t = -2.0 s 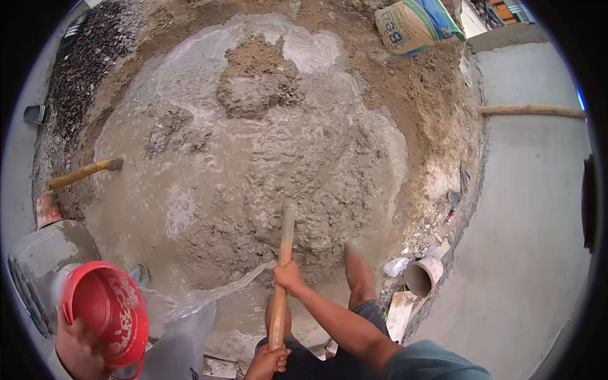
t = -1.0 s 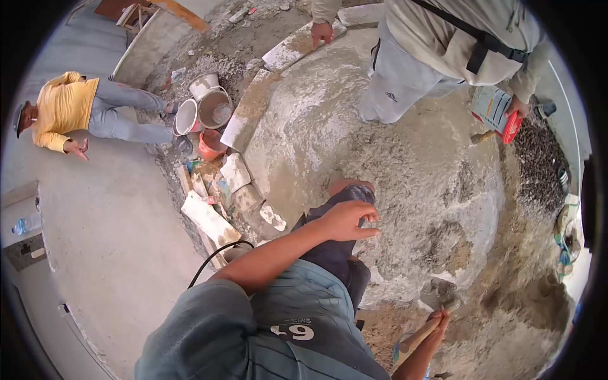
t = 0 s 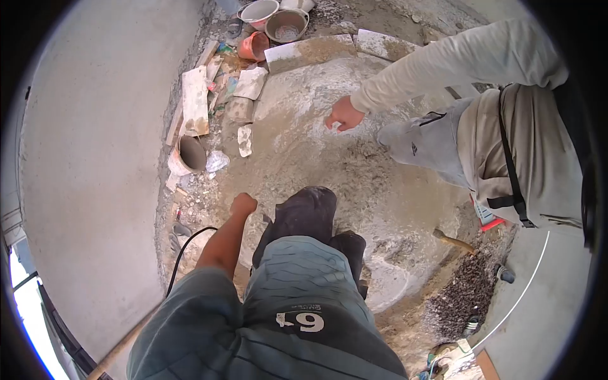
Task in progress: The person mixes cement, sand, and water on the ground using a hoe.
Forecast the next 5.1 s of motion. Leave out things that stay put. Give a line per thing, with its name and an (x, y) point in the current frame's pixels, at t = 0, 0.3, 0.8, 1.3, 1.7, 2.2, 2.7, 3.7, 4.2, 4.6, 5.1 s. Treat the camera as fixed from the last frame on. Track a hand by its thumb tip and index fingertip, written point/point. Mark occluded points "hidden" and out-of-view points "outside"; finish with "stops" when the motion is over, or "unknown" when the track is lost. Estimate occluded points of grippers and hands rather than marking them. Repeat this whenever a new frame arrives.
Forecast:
wooden-handled hoe: (364, 299) (385, 288) (379, 250) (337, 240) (292, 250) (238, 289) (190, 337) (202, 338) (197, 339) (196, 291) (225, 210)
left hand: (251, 201)/(248, 200) (244, 254)/(240, 253) (245, 279)/(247, 282) (218, 310)/(223, 309) (267, 354)/(272, 352) (291, 363)/(294, 360) (263, 369)/(266, 368) (208, 337)/(210, 337) (199, 348)/(201, 348) (198, 328)/(202, 325) (247, 257)/(244, 253)
right hand: (351, 309)/(353, 312) (379, 304)/(381, 307) (379, 279)/(383, 279) (348, 262)/(352, 260) (311, 261)/(312, 257) (255, 294)/(254, 292) (203, 341)/(199, 336) (211, 337)/(211, 336) (205, 341)/(207, 342) (201, 277)/(205, 277) (218, 217)/(220, 214)

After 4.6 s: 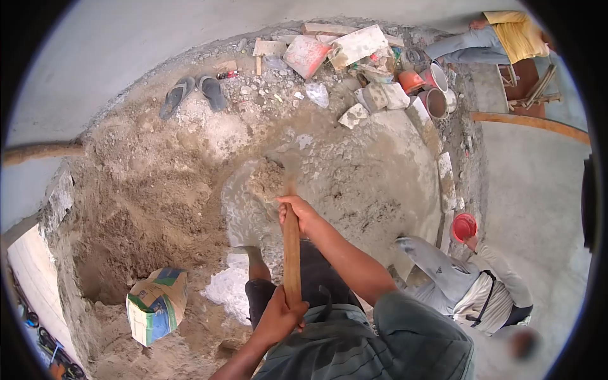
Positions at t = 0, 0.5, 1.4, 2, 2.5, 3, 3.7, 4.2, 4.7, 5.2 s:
wooden-handled hoe: (291, 223) (341, 156) (97, 191) (144, 274) (227, 205) (317, 163) (265, 208) (203, 207) hidden hidden
left hand: (307, 303)/(297, 296) (304, 214)/(300, 206) (144, 231)/(140, 234) (165, 285)/(170, 286) (270, 262)/(269, 254) (277, 224)/(274, 219) (242, 266)/(240, 264) (210, 338)/(207, 330) unknown
right hand: (278, 197)/(281, 203) (333, 154)/(337, 155) (90, 195)/(89, 184) (154, 272)/(155, 272) (234, 215)/(239, 218) (292, 184)/(295, 183) (241, 208)/(245, 206) (169, 194)/(176, 194) unknown

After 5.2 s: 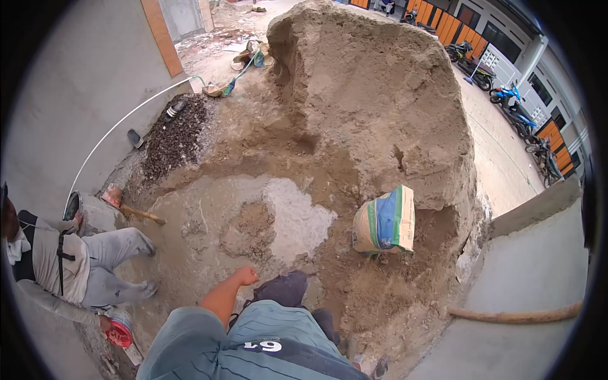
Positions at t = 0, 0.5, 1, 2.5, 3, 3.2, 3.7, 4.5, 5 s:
wooden-handled hoe: hidden hidden hidden (339, 165) (329, 169) (321, 160) (273, 125) (232, 221) (250, 205)
left hand: (258, 279)/(253, 277) (227, 293)/(223, 295) (219, 276)/(218, 278) (255, 272)/(258, 276) (217, 232)/(217, 236) (211, 243)/(210, 246) (197, 253)/(195, 265) (250, 202)/(253, 205) (282, 180)/(283, 182)
right hand: (345, 347)/(344, 350) (346, 344)/(346, 347) (336, 297)/(338, 300) (324, 170)/(327, 169) (315, 174)/(317, 172) (311, 168)/(313, 165) (277, 132)/(277, 130) (224, 229)/(226, 228) (251, 209)/(251, 208)

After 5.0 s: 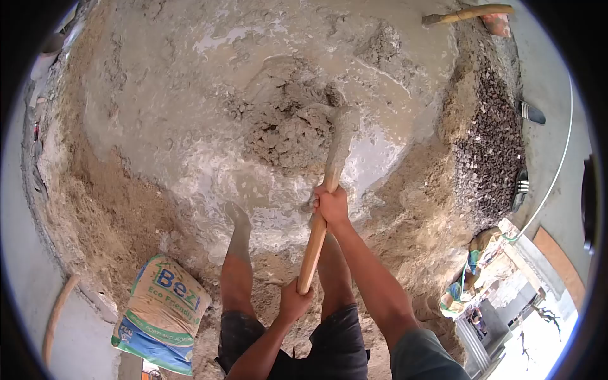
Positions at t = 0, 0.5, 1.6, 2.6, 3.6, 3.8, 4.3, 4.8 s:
wooden-handled hoe: (329, 190) (324, 110) (349, 123) (335, 112) (303, 122) (301, 152) (337, 241) (286, 114)
left hand: (313, 288)/(308, 284) (310, 195)/(305, 196) (284, 198)/(281, 190) (278, 195)/(273, 189) (277, 203)/(273, 202) (296, 250)/(291, 249) (320, 315)/(313, 312) (243, 192)/(239, 189)
right hand: (319, 187)/(321, 188) (330, 82)/(330, 88) (362, 99)/(361, 102) (343, 90)/(342, 92) (315, 90)/(313, 95) (296, 122)/(295, 127) (334, 236)/(337, 236) (307, 90)/(306, 93)

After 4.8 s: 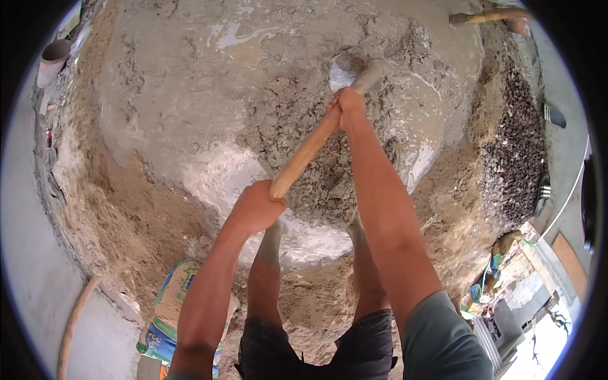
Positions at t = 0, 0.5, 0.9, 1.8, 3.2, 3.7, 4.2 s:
wooden-handled hoe: (329, 123) (324, 208) (372, 249) (323, 228) (323, 217) (119, 115) (181, 130)
left hand: (286, 208)/(281, 203) (339, 309)/(330, 305) (349, 321)/(341, 315) (339, 321)/(331, 321) (348, 306)/(345, 309) (198, 178)/(200, 179) (247, 119)/(249, 124)
right hand: (347, 96)/(345, 98) (310, 195)/(314, 198) (363, 247)/(367, 247) (312, 233)/(317, 234) (304, 227)/(307, 222) (113, 118)/(116, 114) (171, 133)/(178, 131)

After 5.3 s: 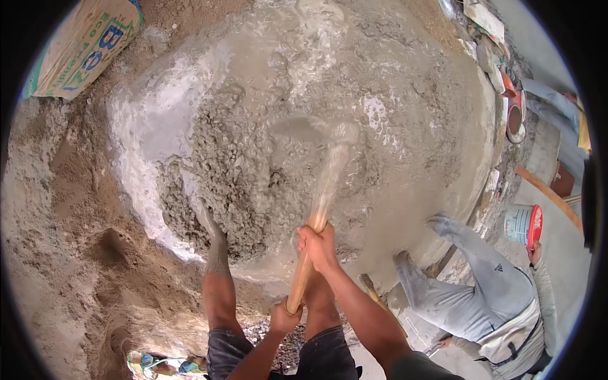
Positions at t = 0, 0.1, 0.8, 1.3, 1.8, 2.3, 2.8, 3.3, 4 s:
wooden-handled hoe: (319, 214) (333, 144) (300, 225) (347, 116) (313, 192) (298, 252) (351, 161) (299, 234) (280, 296)
left hand: (300, 304)/(294, 298) (306, 255)/(300, 251) (306, 317)/(301, 315) (333, 214)/(326, 209) (329, 291)/(322, 290) (286, 336)/(280, 332) (367, 241)/(362, 240) (305, 317)/(297, 314) (194, 346)/(185, 335)
right hand: (300, 226)/(302, 225) (312, 150)/(314, 151) (291, 217)/(291, 222) (338, 94)/(340, 96) (301, 165)/(300, 170) (283, 259)/(286, 260) (337, 130)/(337, 133) (292, 212)/(292, 216) (272, 286)/(272, 292)

